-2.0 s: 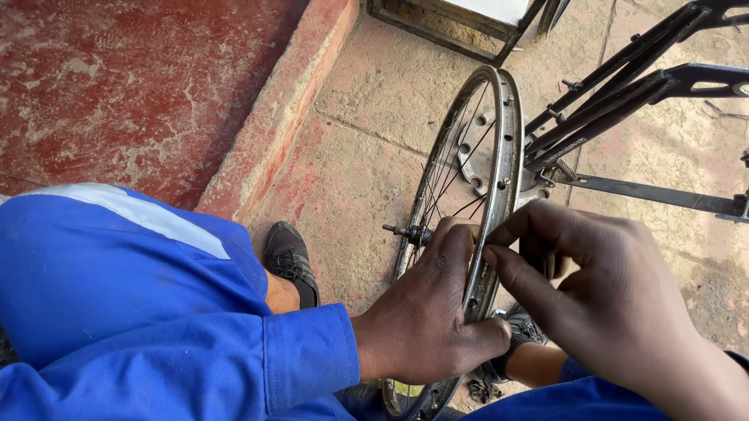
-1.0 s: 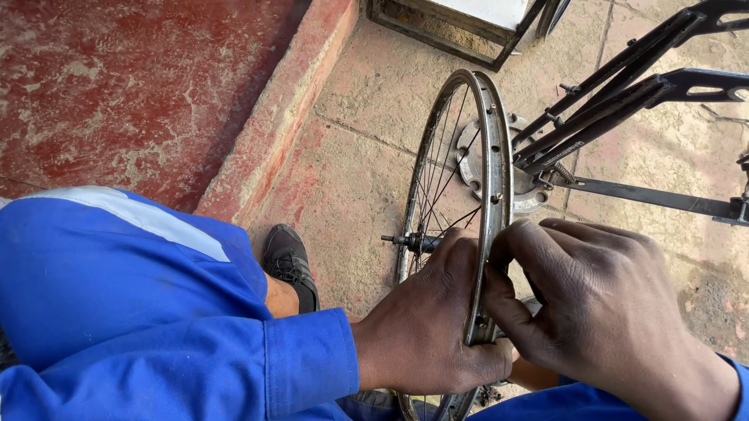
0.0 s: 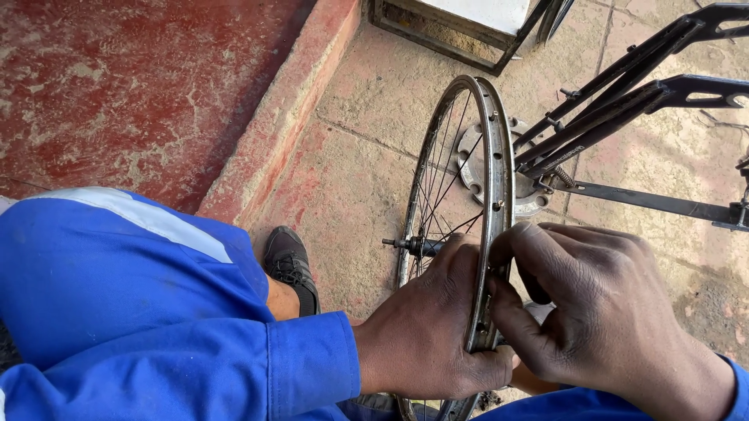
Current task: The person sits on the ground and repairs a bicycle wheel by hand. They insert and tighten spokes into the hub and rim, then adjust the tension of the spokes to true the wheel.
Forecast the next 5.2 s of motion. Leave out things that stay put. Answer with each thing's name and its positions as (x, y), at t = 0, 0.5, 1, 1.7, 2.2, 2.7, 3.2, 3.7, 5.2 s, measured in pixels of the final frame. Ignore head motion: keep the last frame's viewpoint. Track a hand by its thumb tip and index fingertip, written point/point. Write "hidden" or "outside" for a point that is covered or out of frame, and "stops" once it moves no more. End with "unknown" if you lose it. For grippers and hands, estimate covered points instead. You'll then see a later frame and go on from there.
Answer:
left hand: (507, 350)/(501, 277) (505, 350)/(502, 282) (505, 353)/(499, 289) (508, 356)/(499, 290) (509, 359)/(507, 280) (514, 365)/(510, 272) (514, 366)/(508, 271) (515, 365)/(505, 270) (504, 326)/(502, 246)
right hand: (494, 277)/(507, 275) (496, 279)/(511, 280) (494, 279)/(511, 284) (505, 287)/(516, 287) (504, 289)/(510, 287) (498, 278)/(515, 288) (503, 284)/(510, 287) (499, 282)/(507, 286) (494, 292)/(515, 286)

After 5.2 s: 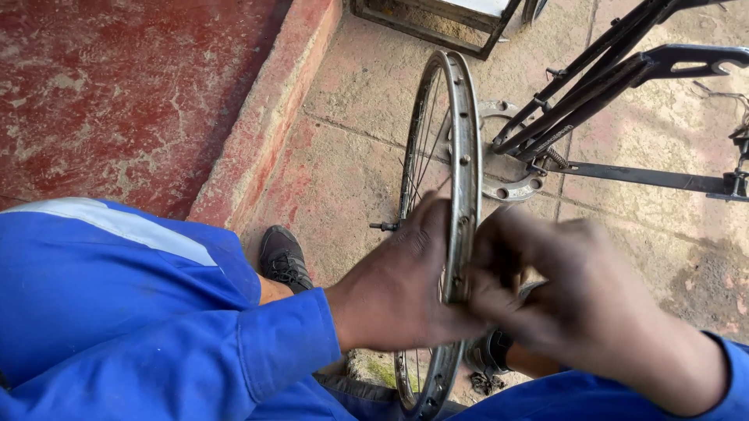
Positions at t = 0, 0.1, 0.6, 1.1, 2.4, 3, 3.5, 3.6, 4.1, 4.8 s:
silver spoked bicycle wheel: (438, 232) (430, 224) (399, 191) (389, 213) (433, 205) (431, 201) (428, 215) (431, 215) (429, 217) (431, 232)
left hand: (483, 309)/(479, 230) (464, 266)/(446, 208) (432, 209)/(441, 175) (421, 154)/(378, 157) (436, 192)/(437, 173) (430, 180)/(422, 175) (430, 179)/(416, 182) (432, 178)/(418, 181) (431, 187)/(423, 173) (430, 189)/(424, 181)
right hand: (472, 276)/(493, 269) (508, 253)/(512, 246) (547, 188)/(526, 193) (497, 217)/(510, 226) (454, 189)/(459, 235) (444, 182)/(465, 233) (440, 179)/(476, 226) (439, 179)/(481, 226) (438, 189)/(481, 226) (434, 191)/(486, 224)

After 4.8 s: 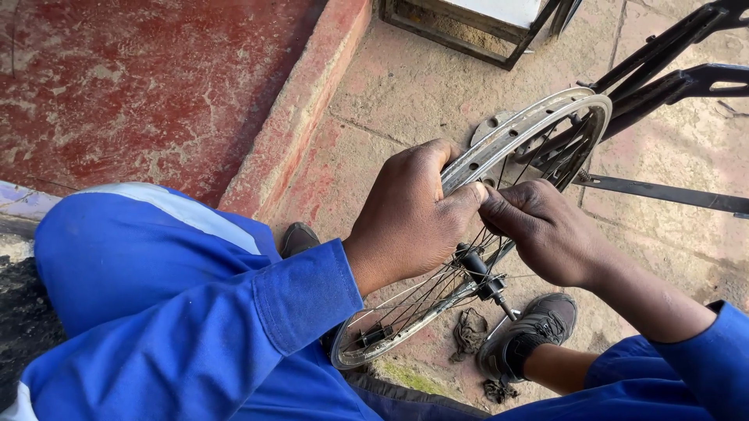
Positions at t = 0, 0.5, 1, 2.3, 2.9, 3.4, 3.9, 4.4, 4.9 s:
silver spoked bicycle wheel: (470, 230) (470, 234) (449, 241) (450, 219) (458, 209) (457, 180) (452, 176) (443, 200) (447, 220)
left hand: (476, 188)/(468, 181) (478, 193)/(465, 189) (490, 204)/(475, 196) (496, 240)/(488, 211) (493, 226)/(483, 208) (483, 216)/(490, 188) (485, 210)/(487, 186) (489, 230)/(481, 196) (496, 259)/(485, 220)
right hand: (474, 192)/(523, 227) (471, 196)/(516, 231) (475, 221)/(467, 213) (553, 184)/(543, 188) (522, 218)/(521, 222) (486, 263)/(482, 264) (494, 201)/(492, 203) (600, 65)/(600, 75) (541, 208)/(544, 210)

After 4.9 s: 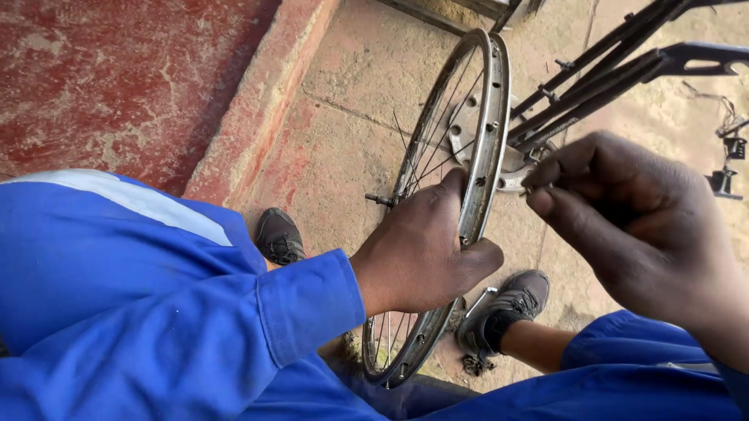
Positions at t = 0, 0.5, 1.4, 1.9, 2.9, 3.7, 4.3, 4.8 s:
small metal spoke nipple: (523, 192) (488, 181) (480, 185) hidden hidden hidden hidden hidden
left hand: (486, 247)/(473, 207) (483, 251)/(479, 202) (481, 251)/(479, 201) (482, 256)/(487, 206) (490, 261)/(496, 208) (488, 260)/(481, 217) stops
right hand: (534, 195)/(536, 197) (498, 179)/(501, 187) (495, 183)/(488, 185) (465, 190)/(512, 199) (469, 198)/(495, 202) (464, 199)/(521, 203) (468, 204)/(495, 199) (459, 197)/(525, 203)

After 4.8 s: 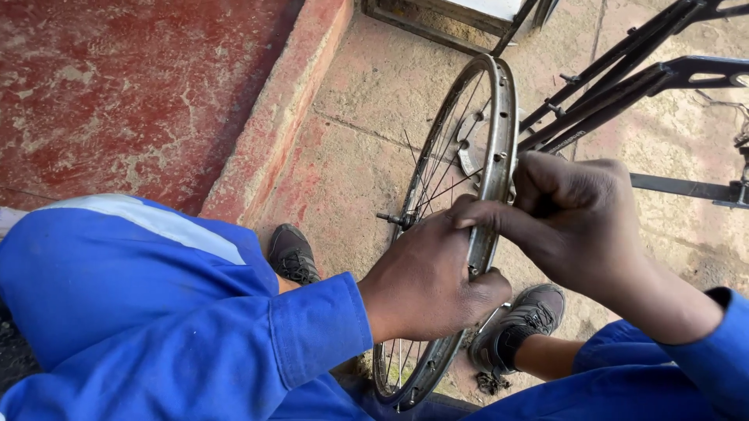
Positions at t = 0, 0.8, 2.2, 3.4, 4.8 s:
silver spoked bicycle wheel: (444, 230) (401, 195) (390, 166) (403, 129) (388, 137)
left hand: (493, 276)/(490, 232) (416, 145)/(420, 130) (391, 103)/(382, 107) (421, 111)/(417, 84) (407, 84)/(390, 80)
right hand: (467, 217)/(532, 221) (472, 211)/(482, 203) (427, 154)/(426, 159) (401, 122)/(419, 148) (418, 177)/(424, 191)

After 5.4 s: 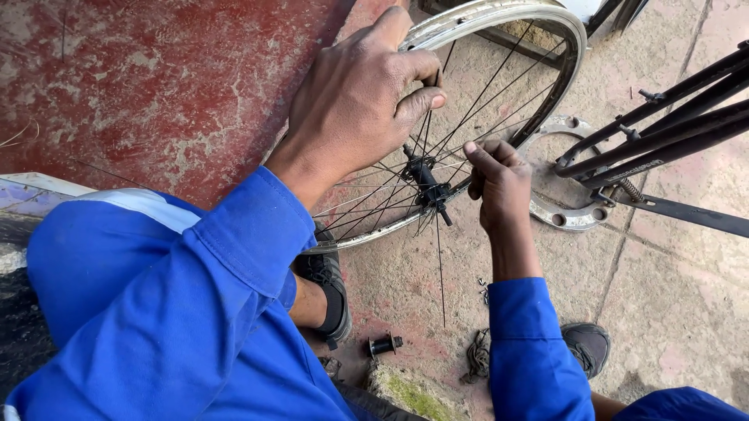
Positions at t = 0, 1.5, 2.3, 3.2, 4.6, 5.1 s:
silver spoked bicycle wheel: (419, 146) (418, 147) (419, 150) (434, 166) stops
left hand: (444, 98)/(428, 90) (411, 86)/(436, 37) (433, 41)/(439, 60) (464, 126)/(435, 132) (453, 92)/(418, 126) (454, 94)/(423, 120)
right hand: (464, 150)/(475, 161) (405, 197)/(413, 183) (444, 163)/(464, 188) (467, 146)/(474, 168) (505, 122)/(497, 143) (510, 117)/(485, 149)

